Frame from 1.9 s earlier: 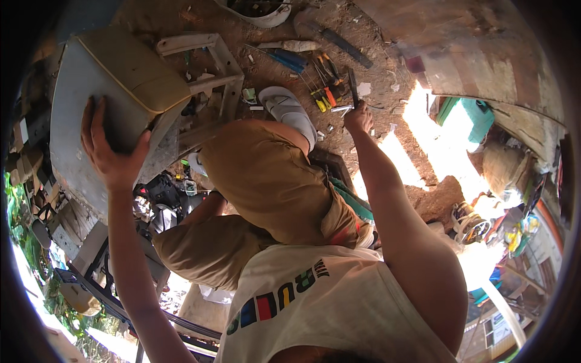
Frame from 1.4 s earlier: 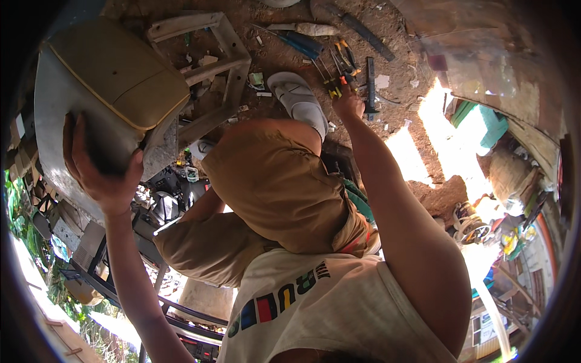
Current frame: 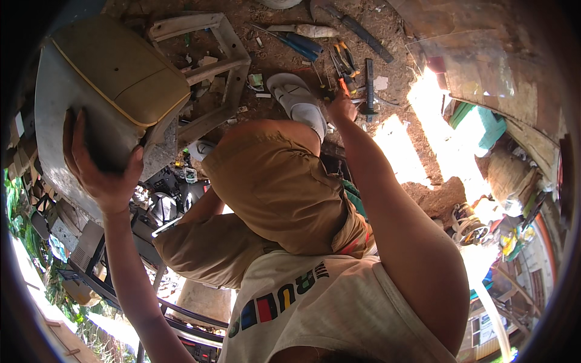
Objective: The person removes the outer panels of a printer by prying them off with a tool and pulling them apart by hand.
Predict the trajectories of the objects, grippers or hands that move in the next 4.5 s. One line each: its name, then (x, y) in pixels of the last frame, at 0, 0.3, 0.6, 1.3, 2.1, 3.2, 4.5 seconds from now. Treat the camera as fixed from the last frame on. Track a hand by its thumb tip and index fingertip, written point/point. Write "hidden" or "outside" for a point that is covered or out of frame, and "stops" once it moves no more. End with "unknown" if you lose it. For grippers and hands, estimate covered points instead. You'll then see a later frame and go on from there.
long screwdriver with black and yellow handle: (349, 80) (348, 79) (349, 78) (217, 226) (208, 219) (132, 218) (180, 225)
left hand: (143, 142)/(80, 109) (142, 145)/(77, 113) (147, 136)/(84, 108) (143, 122)/(86, 100) unknown
right hand: (325, 101)/(340, 93) (340, 83)/(357, 84) (338, 81)/(355, 83) (250, 202)/(245, 148) (233, 186)/(219, 141) (169, 162)/(188, 148) (181, 217)/(174, 153)

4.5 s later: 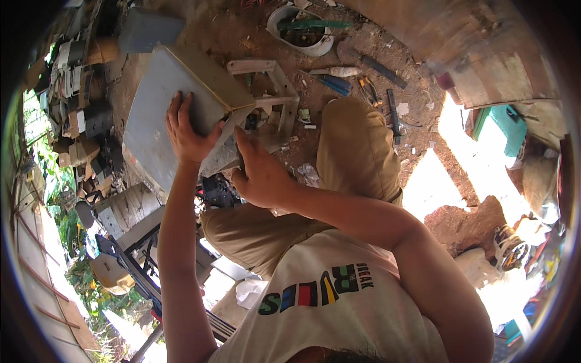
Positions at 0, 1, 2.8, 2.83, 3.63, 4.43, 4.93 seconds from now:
long screwdriver with black and yellow handle: (241, 156) (199, 141) (179, 95) (182, 86) (192, 82) (274, 28) (331, 6)
right hand: (238, 173)/(244, 130) (181, 165)/(192, 157) (157, 108)/(169, 113) (159, 101)/(172, 106) (165, 73)/(190, 89) (184, 76)/(206, 81) outside

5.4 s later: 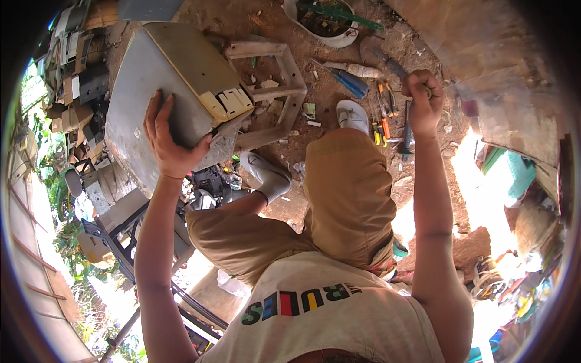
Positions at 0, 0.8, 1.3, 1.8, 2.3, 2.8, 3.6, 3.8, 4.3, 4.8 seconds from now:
gray and beige printer: (172, 104) (172, 104) (172, 104) (172, 104) (176, 106) (175, 100) (199, 55) (197, 57) (191, 67) (192, 73)
long screwdriver with black and yellow handle: (423, 91) (411, 80) (329, 72) (427, 63) (85, 225) (97, 179) (285, 7) (288, 7) (280, 18) (285, 17)
left hand: (209, 129)/(171, 95) (208, 127)/(172, 93) (213, 131)/(171, 96) (218, 128)/(179, 95) (161, 186)/(175, 182) (153, 176)/(176, 164) (178, 177)/(191, 164) (172, 184)/(186, 172) (169, 184)/(187, 172) (174, 181)/(189, 174)
right hand: (409, 75)/(411, 84) (397, 82)/(395, 69) (319, 73)/(315, 60) (409, 55)/(407, 39) (58, 251)/(63, 244) (104, 185)/(99, 165) (222, 13)/outside (220, 13)/outside (216, 21)/outside (218, 21)/outside

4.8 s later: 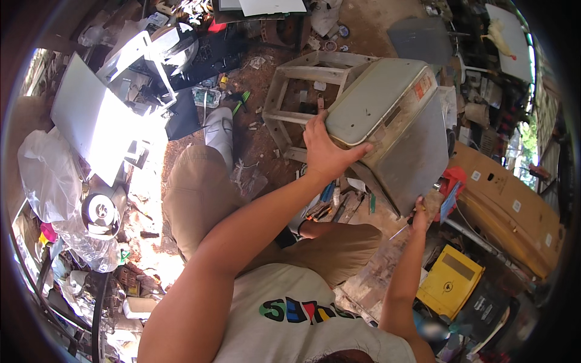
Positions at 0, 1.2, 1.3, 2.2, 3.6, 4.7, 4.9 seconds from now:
gray and beige printer: (392, 132) (398, 140) (396, 146) (403, 160) (414, 167) (408, 159) (415, 170)
long screwdriver with black and yellow handle: (410, 221) (405, 194) (389, 184) (384, 169) (484, 179) (395, 182) (394, 180)
left hand: (367, 146)/(322, 112) (352, 118)/(322, 92) (352, 95)/(336, 80) (355, 150)/(357, 137) (348, 156)/(368, 132) (348, 144)/(360, 116) (348, 160)/(371, 139)
right hand: (419, 195)/(418, 194) (395, 185)/(415, 171) (377, 184)/(396, 163) (376, 172)/(389, 153) (488, 178)/(491, 164) (378, 176)/(379, 168) (380, 176)/(380, 169)

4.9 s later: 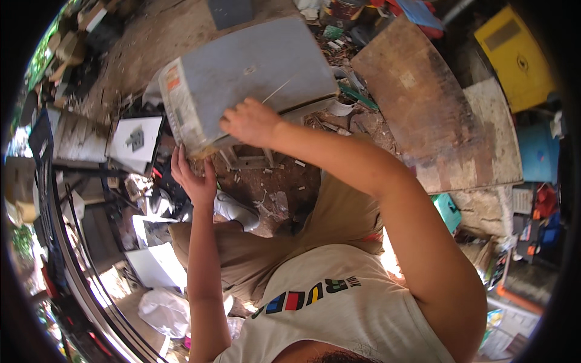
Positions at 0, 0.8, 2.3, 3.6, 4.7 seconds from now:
gray and beige printer: (247, 83) (306, 63) (317, 71) (301, 51) (201, 55)
long screwdriver with black and yellow handle: (257, 106) (365, 162) (362, 116) (312, 76) (279, 21)
left hand: (206, 157)/(182, 145) (315, 107)/(327, 76) (320, 103)/(327, 85) (303, 92)/(284, 39) outside
right hand: (235, 128)/(232, 125) (363, 161)/(365, 152) (367, 125)/(363, 115) (304, 85)/(297, 85) outside/(253, 11)

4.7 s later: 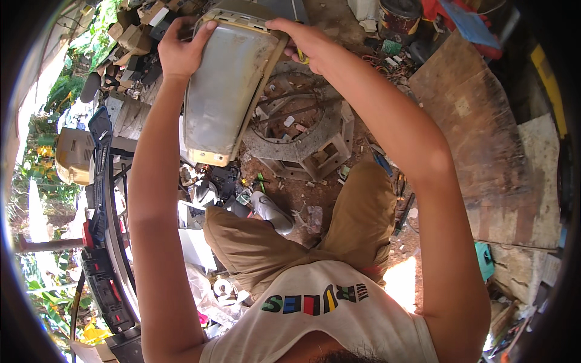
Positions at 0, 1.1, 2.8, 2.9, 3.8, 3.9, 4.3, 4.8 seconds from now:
gray and beige printer: (231, 83) (264, 80) (275, 89) (277, 88) (299, 87) (304, 85) (299, 81) (304, 79)
long screwdriver with black and yellow handle: (300, 50) (373, 109) (389, 66) (391, 68) (374, 74) (366, 67) (369, 68) (384, 103)
left hand: (213, 23)/(197, 20) (307, 31)/(291, 17) (338, 75)/(329, 41) (341, 74)/(334, 41) (337, 58)/(328, 32) (327, 43)/(322, 21) (311, 25)/(299, 18) (311, 27)/(303, 15)
right hand: (267, 25)/(276, 40) (356, 90)/(357, 102) (373, 59)/(372, 71) (376, 61)/(372, 71) (363, 75)/(361, 70) (355, 68)/(355, 65) (357, 66)/(356, 66) (376, 98)/(372, 100)

